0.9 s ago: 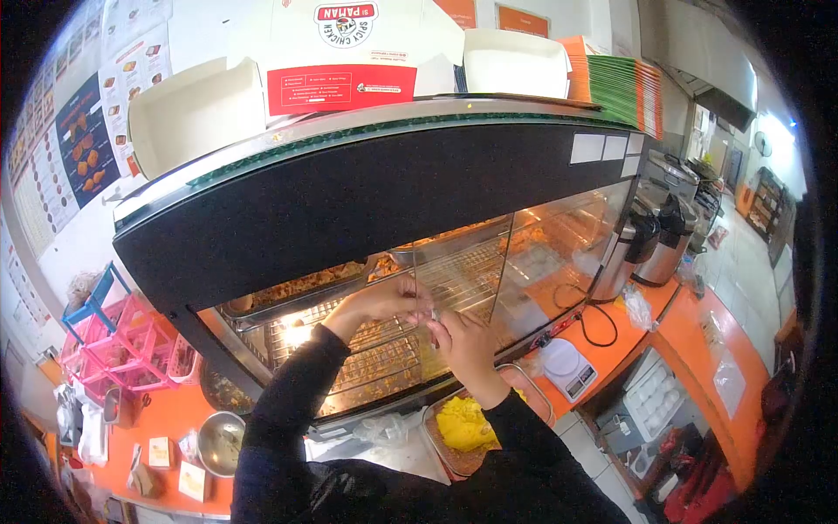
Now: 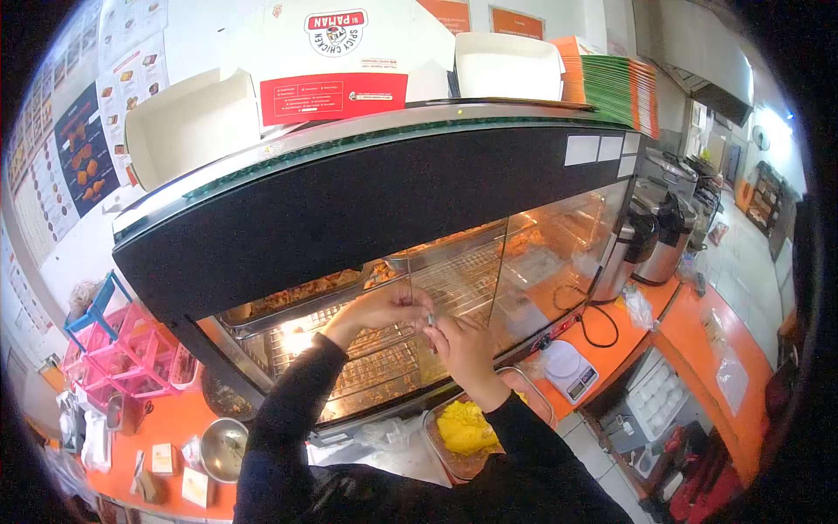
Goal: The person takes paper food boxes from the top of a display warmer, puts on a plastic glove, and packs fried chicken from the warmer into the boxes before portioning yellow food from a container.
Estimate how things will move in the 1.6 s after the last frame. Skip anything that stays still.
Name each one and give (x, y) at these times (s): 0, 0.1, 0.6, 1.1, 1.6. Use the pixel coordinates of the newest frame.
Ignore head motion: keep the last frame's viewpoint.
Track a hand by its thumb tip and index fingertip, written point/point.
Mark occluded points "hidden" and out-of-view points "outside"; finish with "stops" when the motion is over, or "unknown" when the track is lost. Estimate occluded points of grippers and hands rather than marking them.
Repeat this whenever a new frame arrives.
left hand: (427, 313)/(431, 314) (427, 313)/(433, 313) (423, 316)/(428, 310) (417, 314)/(426, 311) (394, 350)/(397, 341)

